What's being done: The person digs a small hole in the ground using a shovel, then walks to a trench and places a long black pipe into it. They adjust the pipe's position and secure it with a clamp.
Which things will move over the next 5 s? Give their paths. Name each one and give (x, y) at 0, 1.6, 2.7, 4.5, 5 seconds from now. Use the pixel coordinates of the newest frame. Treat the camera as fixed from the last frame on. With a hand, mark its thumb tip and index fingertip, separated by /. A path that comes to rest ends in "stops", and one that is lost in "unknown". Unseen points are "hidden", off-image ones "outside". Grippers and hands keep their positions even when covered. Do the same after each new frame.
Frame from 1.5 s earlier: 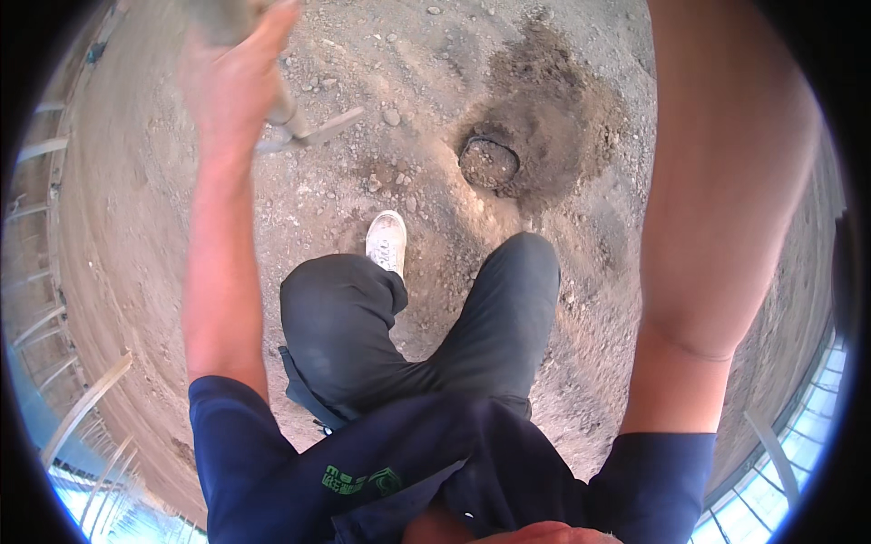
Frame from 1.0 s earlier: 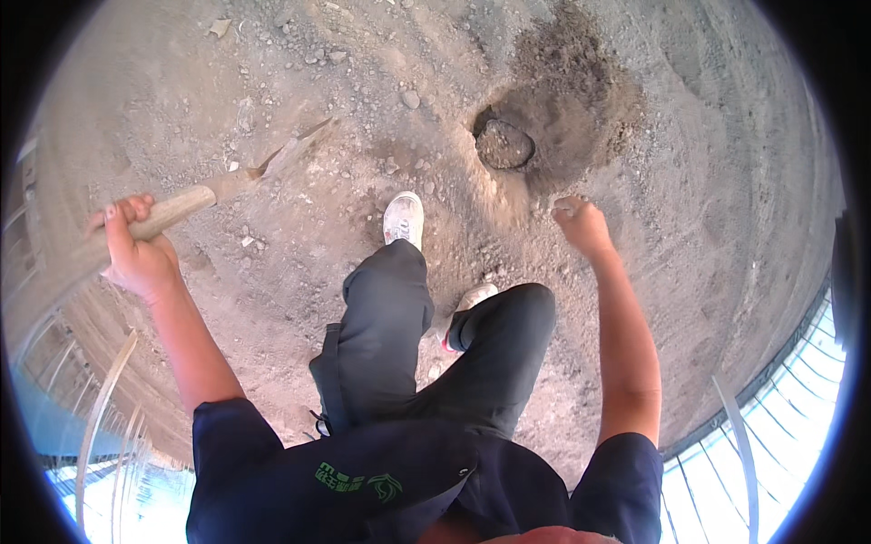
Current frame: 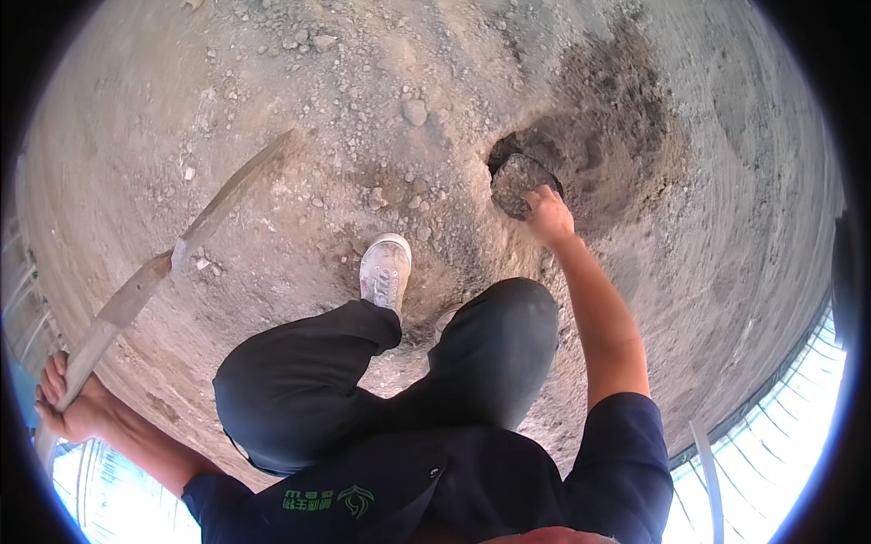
left hand: (44, 400)/(53, 402) (38, 382)/(48, 393) (38, 382)/(47, 393) unknown
right hand: (532, 211)/(525, 194) (505, 150)/(512, 140) (601, 114)/(614, 100) (606, 168)/(629, 156) (536, 122)/(559, 103)

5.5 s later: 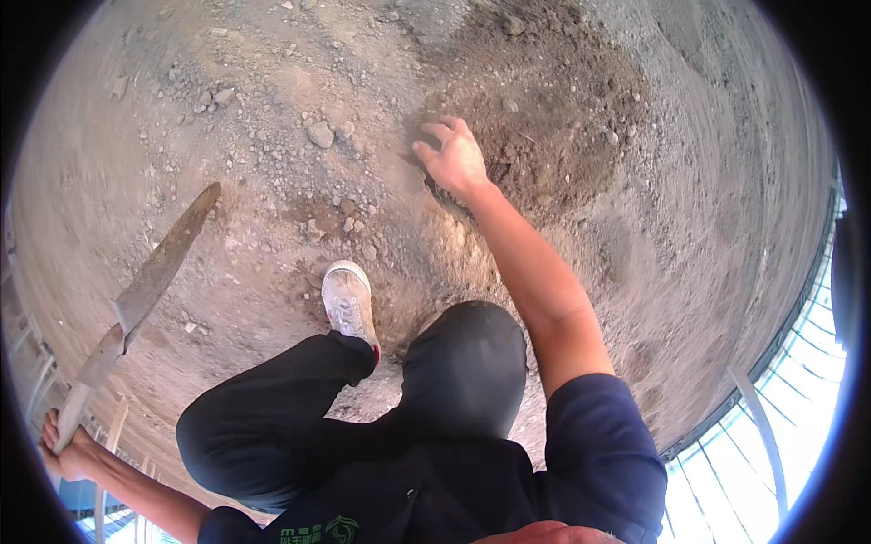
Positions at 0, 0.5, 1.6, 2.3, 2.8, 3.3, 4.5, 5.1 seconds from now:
right hand: (424, 139)/(438, 119) (516, 198)/(537, 182) (465, 149)/(465, 144) (452, 170)/(456, 156) (475, 186)/(471, 158) (483, 202)/(475, 189) (511, 244)/(500, 232) (599, 493)/(611, 478)

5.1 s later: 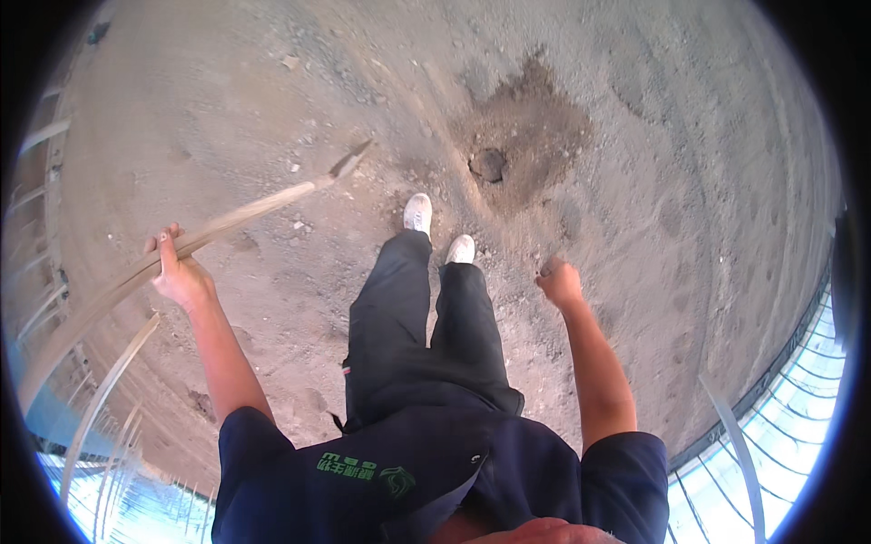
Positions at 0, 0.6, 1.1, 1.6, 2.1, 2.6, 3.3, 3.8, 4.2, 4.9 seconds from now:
wooden-handled shovel: (238, 218) (142, 253) (119, 247) (61, 333) (75, 153) (83, 92) (69, 150) (22, 245) (88, 150) (119, 105)
left hand: (168, 234)/(159, 233) (160, 236)/(161, 241) (209, 205)/(196, 190) (272, 270)/(270, 263) (305, 301)/(304, 302) (281, 298)/(289, 300) (311, 314)/(310, 316) (170, 186)/(199, 176) (164, 113)/(172, 109) (101, 106)/(105, 108)
right hand: (539, 277)/(545, 273) (476, 314)/(494, 232) (44, 352)/(32, 279) unknown

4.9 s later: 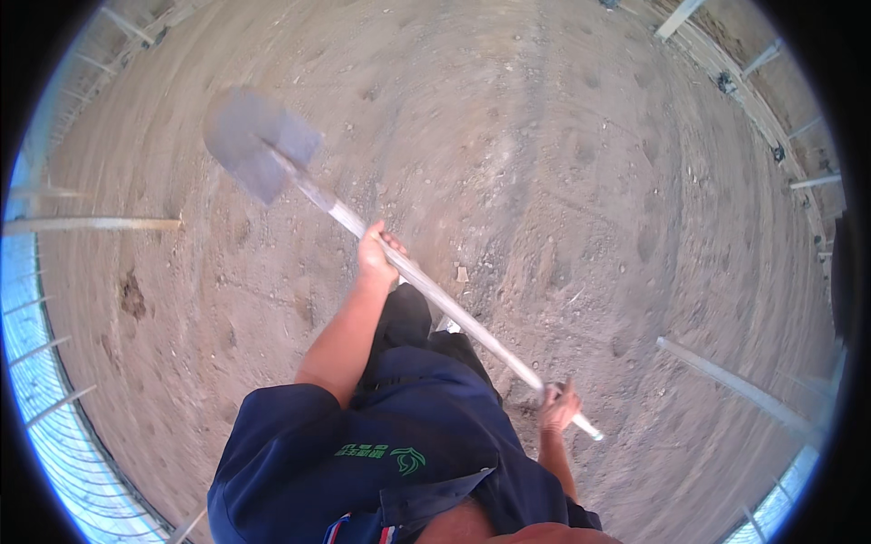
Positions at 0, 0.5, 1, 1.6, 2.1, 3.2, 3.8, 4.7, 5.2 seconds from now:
wooden-handled shovel: (392, 256) (447, 97) (493, 184) (500, 197) (522, 197) (577, 22) outside (427, 96) (431, 138)
left hand: (381, 221)/(381, 234) (448, 58)/(448, 58) (404, 215)/(395, 209) (430, 222)/(423, 221) (475, 193)/(472, 194) (429, 120)/(427, 123) (533, 81)/(541, 73) (401, 103)/(397, 96) (382, 113)/(393, 99)
right hand: (550, 385)/(571, 375) (505, 291)/(515, 295) (494, 276)/(498, 282) (497, 302)/(502, 307) (530, 331)/(544, 335) (672, 11)/(702, 20) outside (401, 314)/(410, 325) (417, 319)/(416, 324)

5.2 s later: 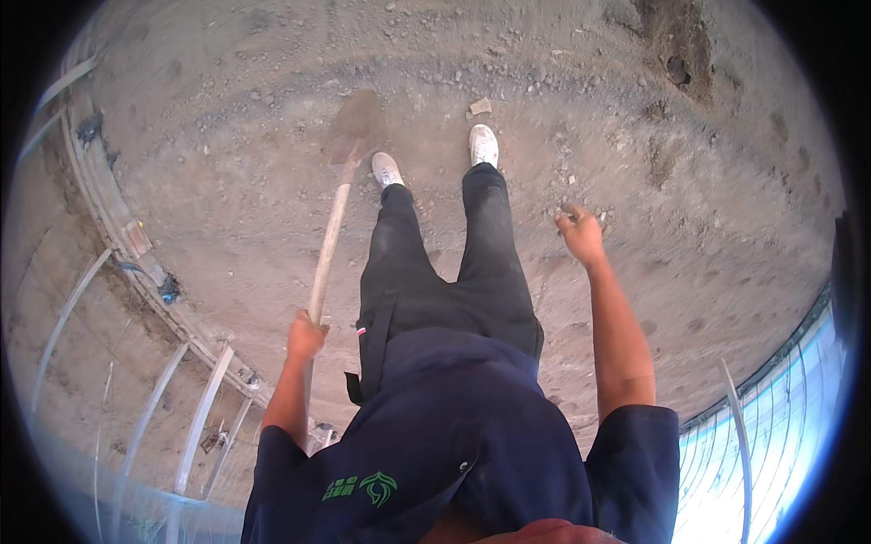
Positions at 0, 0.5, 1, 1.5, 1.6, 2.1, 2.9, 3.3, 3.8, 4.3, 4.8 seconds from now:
wooden-handled shovel: (327, 252) (338, 221) (353, 185) (358, 190) (360, 193) (392, 197) (394, 199) (394, 197) (397, 194) (397, 197) (397, 203)
small scraping stone: hidden hidden (482, 126) (470, 137) (471, 133) (454, 140) (462, 123) (463, 107) (464, 104) (459, 102) (442, 110)
left hand: (326, 328)/(308, 320) (326, 279)/(329, 282) (330, 213)/(356, 221) (367, 220)/(363, 219) (369, 223)/(364, 221) (390, 228)/(386, 227) (391, 231)/(384, 229) (389, 229)/(384, 227) (391, 228)/(386, 224) (394, 228)/(389, 225) (396, 230)/(391, 229)
right hand: (557, 218)/(563, 210) (497, 166)/(502, 165) (468, 125)/(480, 129) (458, 137)/(465, 139) (458, 135)/(465, 134) (452, 142)/(456, 137) (459, 124)/(461, 122) (461, 108)/(464, 106) (464, 104)/(466, 101) (456, 102)/(464, 102) (439, 110)/(446, 108)

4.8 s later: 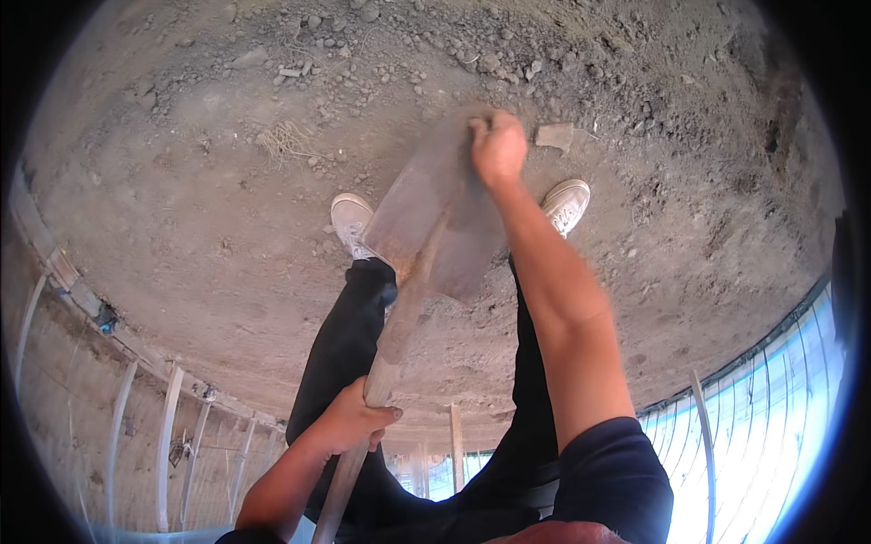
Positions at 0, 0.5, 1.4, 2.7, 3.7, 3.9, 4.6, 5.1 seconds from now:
wooden-handled shovel: (393, 340) (401, 335) (403, 332) (398, 339) (390, 331) (354, 338) (314, 299) (318, 291)
small scraping stone: (480, 122) (463, 124) (503, 114) (491, 184) (526, 227) (574, 242) (457, 167) (452, 130)
left hand: (401, 413)/(388, 398) (405, 412)/(392, 395) (406, 411)/(393, 396) (407, 413)/(395, 399) (393, 415)/(372, 388) (348, 430)/(315, 383) (308, 395)/(279, 368) (283, 384)/(268, 368)
right hand: (475, 123)/(489, 120) (455, 119)/(465, 112) (499, 112)/(505, 109) (496, 183)/(498, 176) (523, 231)/(525, 220) (571, 246)/(576, 233) (454, 171)/(457, 154) (449, 131)/(455, 122)

